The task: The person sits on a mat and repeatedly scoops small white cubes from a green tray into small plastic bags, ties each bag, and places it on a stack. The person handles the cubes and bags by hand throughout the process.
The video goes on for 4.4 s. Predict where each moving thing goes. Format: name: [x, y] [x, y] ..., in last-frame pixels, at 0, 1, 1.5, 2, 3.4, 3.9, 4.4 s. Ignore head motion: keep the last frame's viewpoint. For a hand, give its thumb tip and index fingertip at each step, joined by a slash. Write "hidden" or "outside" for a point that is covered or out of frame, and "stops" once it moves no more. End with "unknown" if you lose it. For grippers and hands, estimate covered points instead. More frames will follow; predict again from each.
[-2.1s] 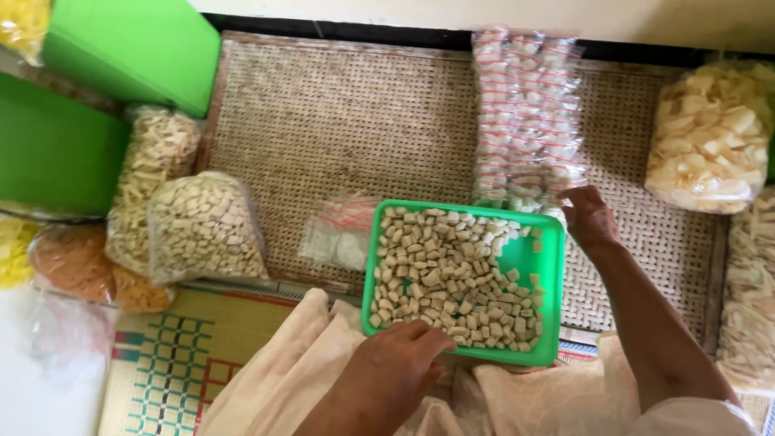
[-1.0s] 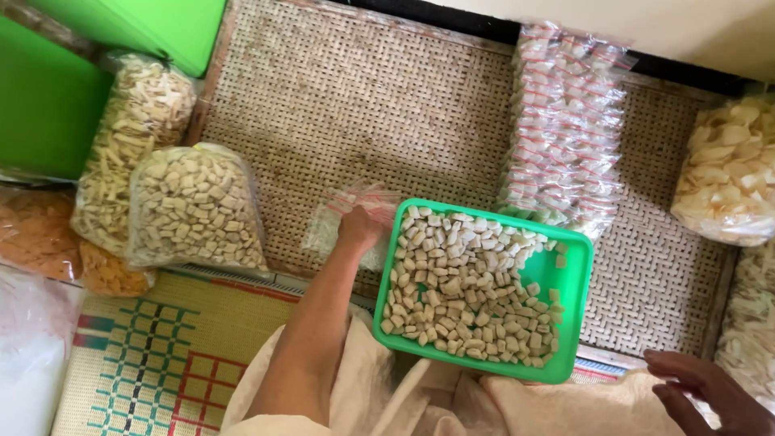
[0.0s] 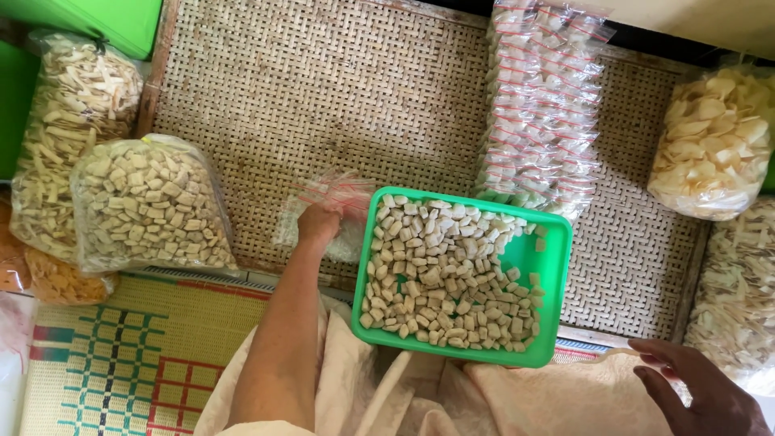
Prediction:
small clear zip bag with red stripe: [349, 203] [371, 172] [569, 256] [617, 253] [663, 251] [587, 300] [577, 282]
left hand: [340, 211]/[342, 221] [367, 189]/[358, 186] [570, 279]/[558, 247] [606, 276]/[569, 244] [599, 261]/[617, 230] [562, 274]/[569, 266] [555, 261]/[571, 272]
right hand: [642, 370]/[637, 342] [634, 360]/[624, 330] [596, 265]/[595, 246] [658, 272]/[665, 230] [720, 267]/[714, 260] [607, 283]/[603, 277] [602, 269]/[603, 264]

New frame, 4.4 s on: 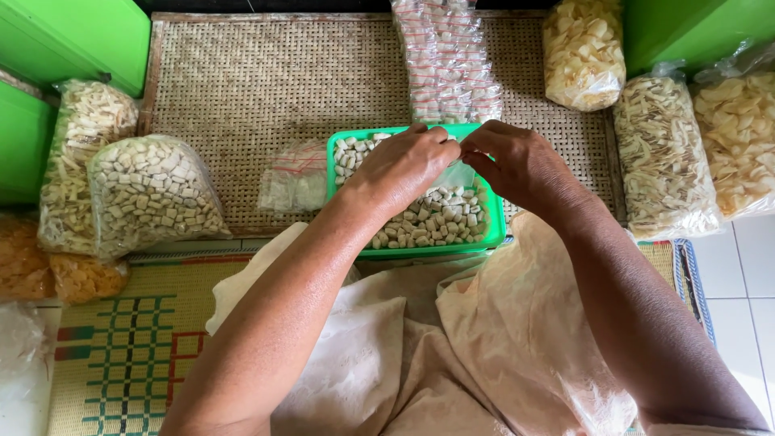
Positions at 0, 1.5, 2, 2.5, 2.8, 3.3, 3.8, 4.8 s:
small clear zip bag with red stripe: [454, 172] [430, 162] [427, 169] [438, 188] [437, 192] [455, 169] [456, 170] [416, 165]
small white cube: hidden hidden [491, 160] [437, 167] [439, 172] [441, 179] [440, 187] [410, 186]
left hand: [437, 162]/[447, 166] [400, 168]/[414, 171] [392, 172]/[407, 182] [415, 175]/[420, 180] [417, 181]/[422, 183] [434, 166]/[430, 163] [431, 168]/[431, 165] [387, 171]/[388, 172]
right hand: [463, 157]/[465, 155] [460, 220]/[459, 216] [472, 166]/[475, 158] [445, 168]/[446, 157] [442, 169]/[438, 168] [452, 183]/[451, 170] [448, 189]/[445, 177] [453, 203]/[451, 195]

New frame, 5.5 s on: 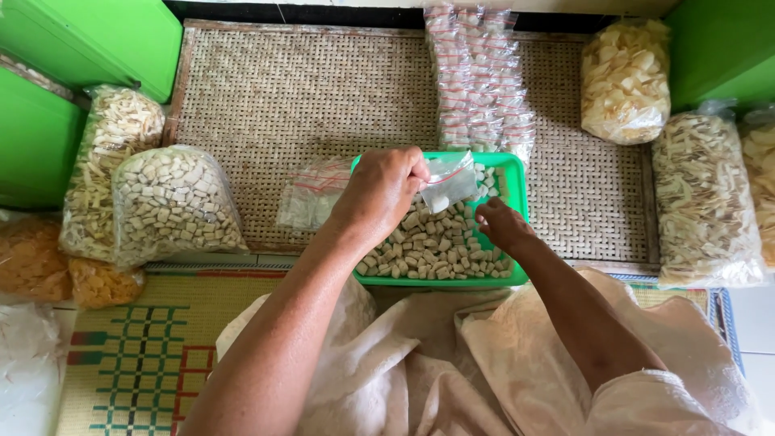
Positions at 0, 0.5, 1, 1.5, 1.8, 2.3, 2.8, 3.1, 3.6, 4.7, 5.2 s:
small clear zip bag with red stripe: [447, 182] [453, 188] [464, 205] [460, 212] [462, 219] [457, 219] [471, 186] [467, 182] [468, 195] [440, 182] [443, 184]
small white cube: hidden [492, 151] [463, 192] hidden hidden hidden hidden hidden hidden hidden hidden
left hand: [419, 181]/[422, 181] [430, 185]/[433, 189] [443, 199]/[446, 202] [440, 197]/[439, 205] [442, 201]/[440, 210] [442, 204]/[447, 216] [447, 180]/[451, 184] [444, 182]/[446, 187] [446, 186]/[443, 190] [410, 179]/[415, 183] [411, 175]/[412, 180]
right hand: [480, 230]/[480, 223] [500, 160]/[498, 146] [468, 184]/[469, 176] [491, 189]/[451, 196] [501, 202]/[453, 206] [486, 231]/[466, 212] [476, 215]/[473, 198] [475, 204]/[466, 185] [488, 207]/[476, 188] [501, 239]/[491, 226] [489, 246]/[479, 232]

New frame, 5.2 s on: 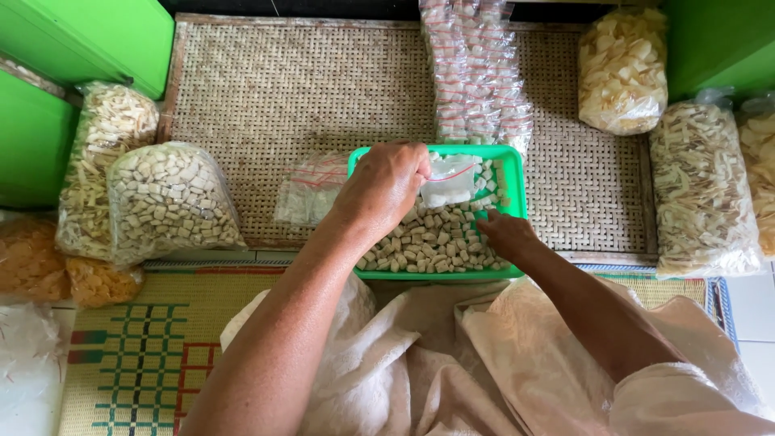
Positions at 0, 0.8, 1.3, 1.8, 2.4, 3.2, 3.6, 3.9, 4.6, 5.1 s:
small clear zip bag with red stripe: [449, 180] [449, 187] [466, 195] [466, 195] [466, 166] [421, 165] [428, 170] [438, 170] [442, 197] [445, 211]
small white cube: hidden [483, 160] [471, 177] hidden hidden hidden hidden hidden hidden hidden
small white cube: hidden hidden hidden hidden hidden hidden [467, 210] [484, 138] [463, 163] [452, 197]
left hand: [417, 172]/[418, 177] [419, 176]/[423, 181] [438, 184]/[446, 190] [436, 189]/[443, 193] [438, 166]/[440, 169] [394, 161]/[398, 162] [402, 165]/[406, 165] [414, 165]/[411, 163] [415, 191]/[418, 197] [423, 195]/[429, 202]
right hand: [493, 241]/[483, 228] [478, 169]/[479, 161] [475, 179]/[476, 168] [494, 165]/[471, 165] [472, 193]/[460, 166] [469, 242]/[466, 232] [469, 214]/[473, 205] [494, 145]/[483, 128] [467, 169]/[464, 152] [450, 201]/[453, 194]

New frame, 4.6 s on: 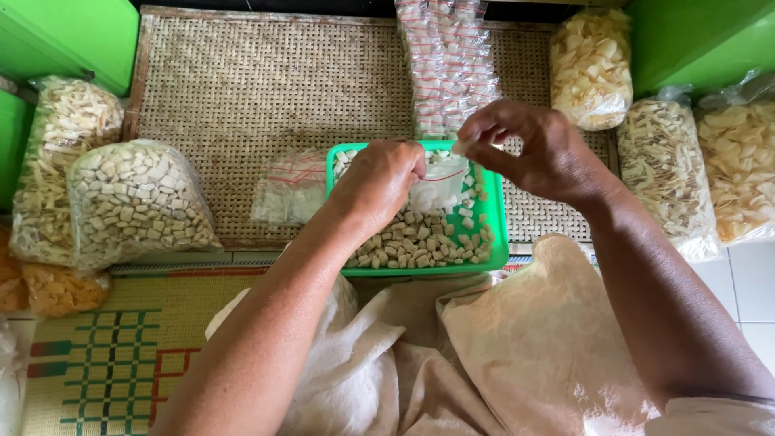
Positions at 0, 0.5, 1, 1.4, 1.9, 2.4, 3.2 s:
small clear zip bag with red stripe: [437, 184] [440, 198] [441, 197] [436, 173] [423, 168] [424, 171] [437, 184]
small white cube: [460, 148] [449, 182] hidden hidden hidden hidden hidden
left hand: [411, 179]/[414, 184] [418, 183]/[425, 189] [418, 185]/[425, 188] [410, 166]/[411, 168] [399, 166]/[399, 166] [399, 164]/[399, 165] [409, 176]/[417, 177]
right hand: [464, 154]/[461, 137] [447, 186]/[450, 179] [475, 177]/[449, 179] [499, 130]/[481, 125] [450, 228]/[450, 216] [444, 234]/[449, 225] [458, 153]/[451, 133]

